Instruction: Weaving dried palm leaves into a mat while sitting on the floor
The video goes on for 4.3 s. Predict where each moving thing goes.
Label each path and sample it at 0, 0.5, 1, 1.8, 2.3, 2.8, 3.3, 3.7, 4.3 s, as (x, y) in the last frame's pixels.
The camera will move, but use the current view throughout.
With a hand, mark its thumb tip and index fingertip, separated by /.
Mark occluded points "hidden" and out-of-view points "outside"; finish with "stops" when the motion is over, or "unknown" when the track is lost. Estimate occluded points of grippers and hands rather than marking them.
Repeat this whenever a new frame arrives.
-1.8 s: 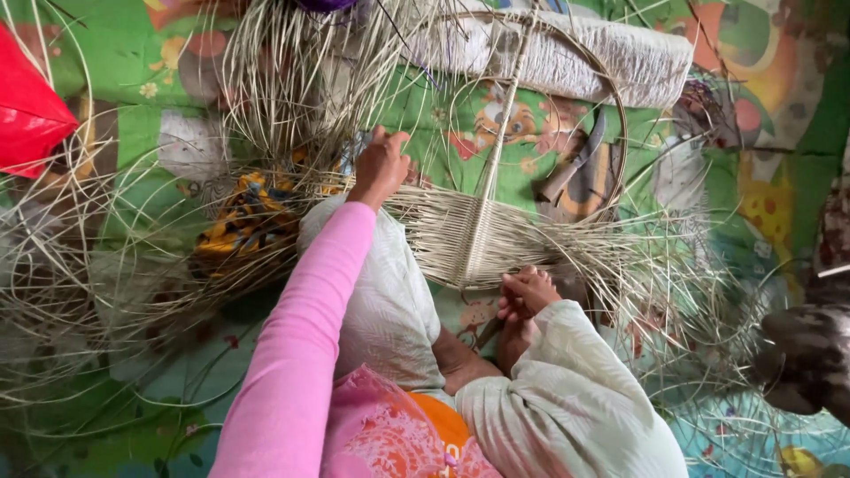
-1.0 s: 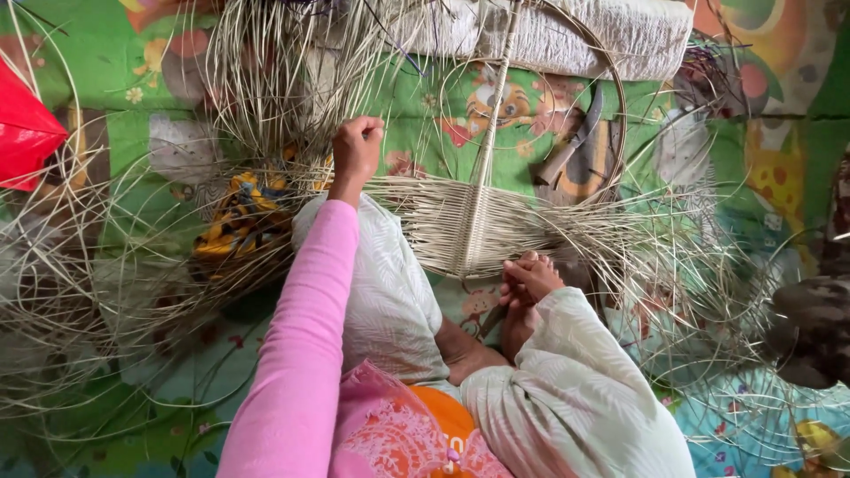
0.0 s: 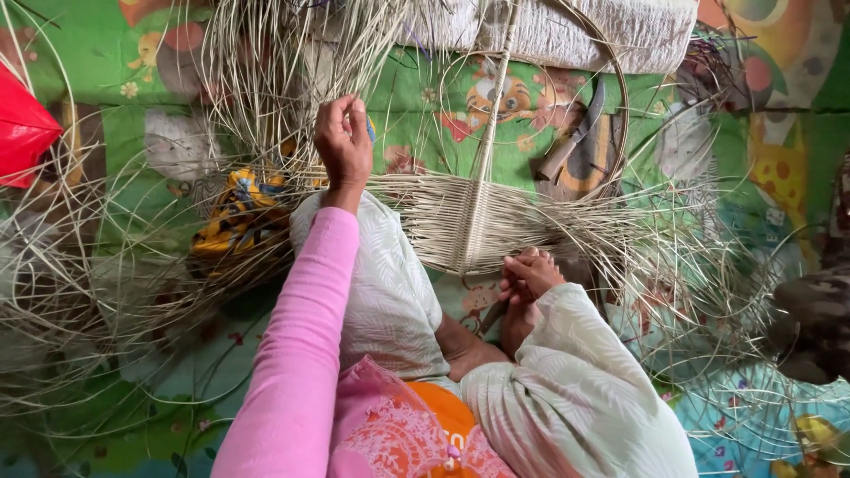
thin dried palm strip: hidden hidden hidden hidden hidden outside (398, 14) (515, 218) (530, 215)
left hand: (358, 102)/(358, 101) (294, 111)/(285, 106) (342, 135)/(340, 129) (384, 169)/(380, 160) (398, 153)/(400, 145) outside (415, 36)/(419, 53) (516, 229)/(513, 226) (486, 224)/(483, 230)
right hand: (503, 262)/(503, 273) (505, 260)/(504, 271) (490, 261)/(491, 273) (485, 265)/(491, 272) (507, 255)/(503, 271) (510, 260)/(505, 271) (504, 260)/(503, 269) (511, 232)/(507, 233) (589, 201)/(576, 200)

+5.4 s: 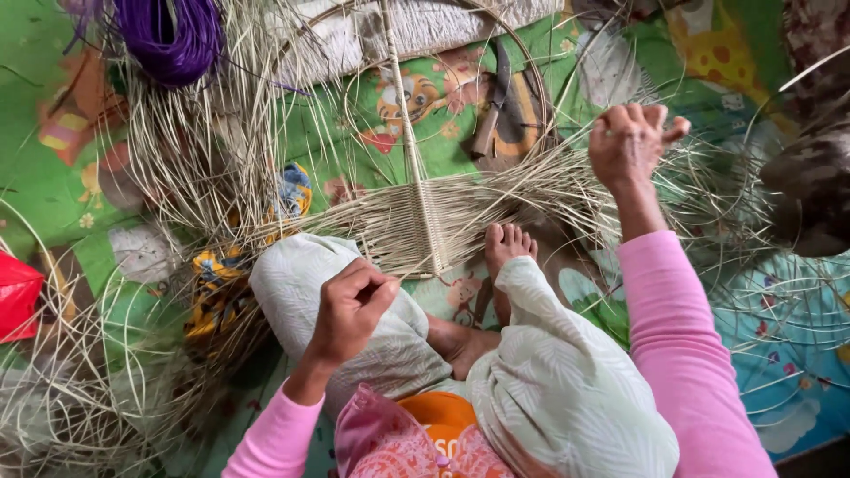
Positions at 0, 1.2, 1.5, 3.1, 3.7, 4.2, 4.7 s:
thin dried palm strip: (498, 206) (490, 201) (532, 204) (499, 173) (471, 179) (423, 177) (431, 185)
left hand: (396, 283)/(396, 290) (431, 268)/(431, 268) (398, 299)/(397, 296) (233, 194)/(238, 204) (190, 204)/(195, 208) (402, 178)/(406, 171) (411, 180)/(410, 181)
right hand: (600, 119)/(605, 118) (545, 125)/(542, 130) (675, 91)/(669, 98) (805, 154)/(808, 170) (660, 117)/(641, 122) (438, 181)/(439, 184) (453, 188)/(448, 188)

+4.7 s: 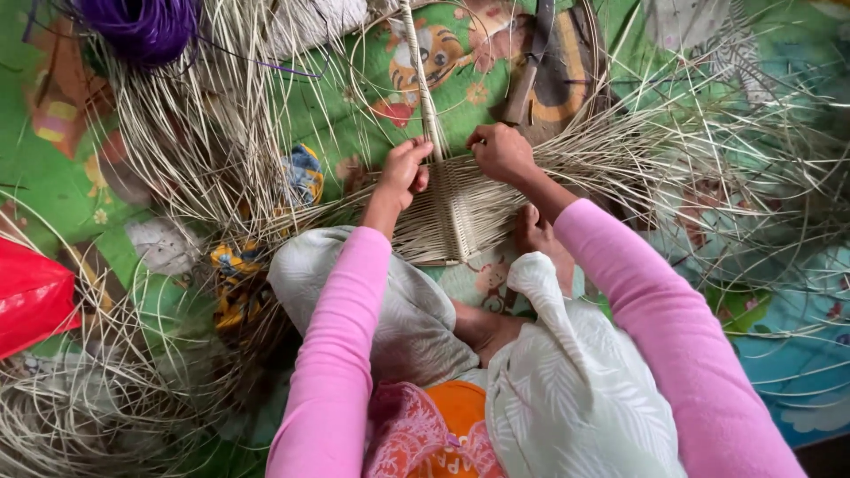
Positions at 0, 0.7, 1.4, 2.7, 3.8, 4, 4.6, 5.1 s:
left hand: (429, 142)/(428, 143) (435, 144)/(436, 142) (437, 156)/(440, 142) (445, 147)/(426, 125) (431, 158)/(430, 137) (431, 159)/(431, 141) (432, 161)/(436, 156) (434, 159)/(438, 156)
right hand: (476, 149)/(471, 149) (471, 149)/(469, 149) (468, 148)/(472, 153) (464, 147)/(469, 150) (461, 152)/(461, 150) (458, 153)/(458, 153) (461, 148)/(462, 155) (461, 145)/(462, 150)

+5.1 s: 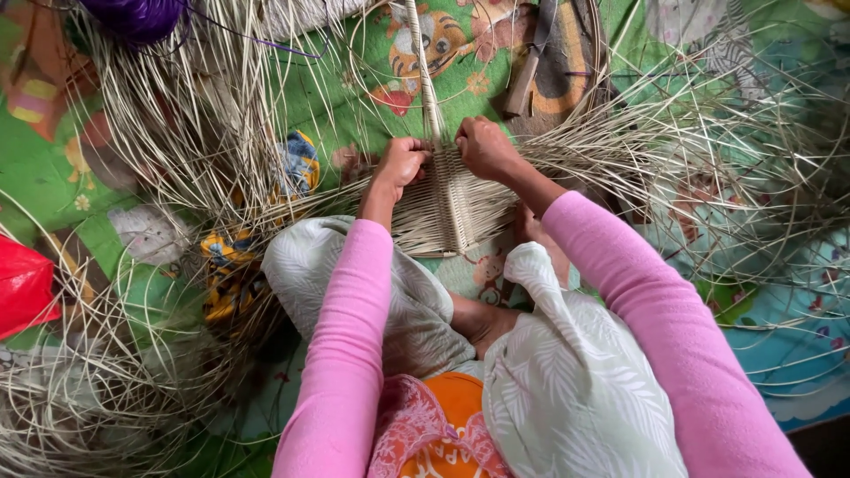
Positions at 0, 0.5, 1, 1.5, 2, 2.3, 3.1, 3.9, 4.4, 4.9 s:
thin dried palm strip: (445, 145) (442, 143) (439, 143) (378, 147) (412, 149) (438, 141) (371, 169) (364, 176) (374, 171) (409, 152)
left hand: (431, 151)/(435, 149) (430, 148)/(431, 148) (415, 151)/(419, 152) (259, 170)/(255, 167) (108, 157)/(128, 137) (414, 148)/(418, 146) (220, 216)/(211, 210) (49, 313)/(62, 301) unknown
right hand: (459, 137)/(460, 143) (456, 142)/(454, 146) (451, 145)/(450, 149) (454, 138)/(463, 143) (460, 134)/(470, 142) (460, 133)/(474, 141) (462, 135)/(475, 145) (472, 129)/(484, 143) (480, 131)/(489, 136) (489, 88)/(482, 130)

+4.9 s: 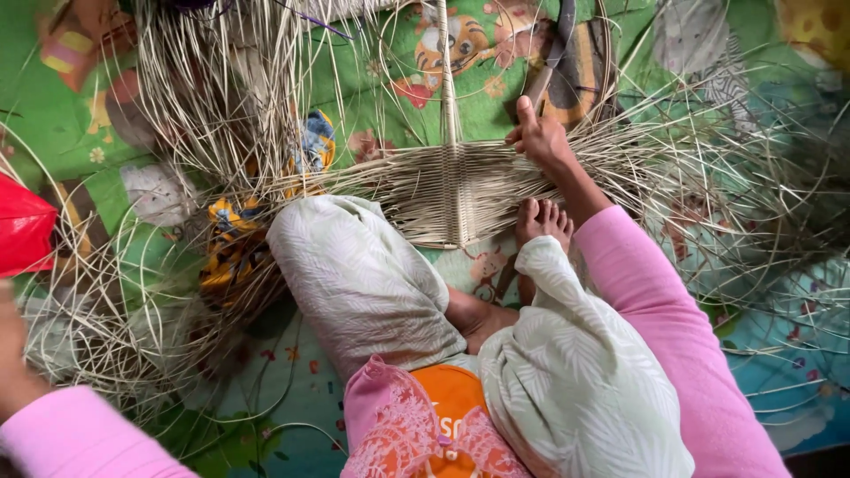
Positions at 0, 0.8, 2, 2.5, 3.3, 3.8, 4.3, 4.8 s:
thin dried palm strip: hidden hidden outside (474, 220) (480, 186) (469, 200) (465, 172) (467, 169)
left hand: outside/(5, 263) (379, 110)/(381, 91) outside/(371, 5) (478, 228)/(480, 226) (467, 183)/(462, 183) (468, 202)/(465, 211) (362, 192)/(374, 202) (427, 166)/(435, 153)
right hand: (517, 99)/(503, 139) (529, 186)/(537, 208) (543, 217)/(544, 233) (479, 225)/(466, 203) (503, 186)/(499, 160) (469, 206)/(474, 206) (521, 162)/(521, 161) (491, 177)/(491, 177)

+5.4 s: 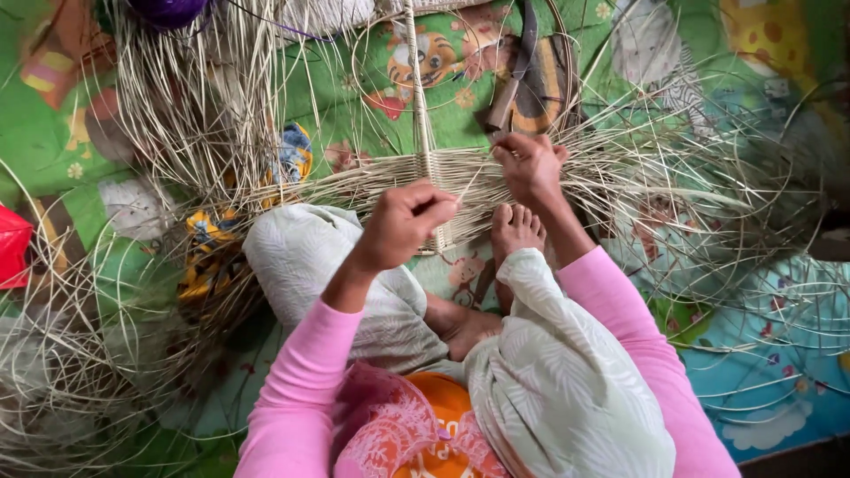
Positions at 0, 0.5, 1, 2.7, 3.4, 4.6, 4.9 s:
thin dried palm strip: (474, 177) (362, 156) (377, 146) (483, 170) (449, 145) (437, 148) (440, 149)
left hand: (455, 209)/(459, 206) (49, 227)/(48, 198) outside/(17, 257) (469, 170)/(464, 179) (428, 137)/(410, 127) (428, 142)/(422, 135) (431, 157)/(429, 144)
right hand: (493, 151)/(494, 146) (593, 131)/(585, 136) (634, 135)/(640, 142) (523, 153)/(515, 154) (467, 153)/(466, 148) (444, 151)/(438, 149) (444, 152)/(439, 151)

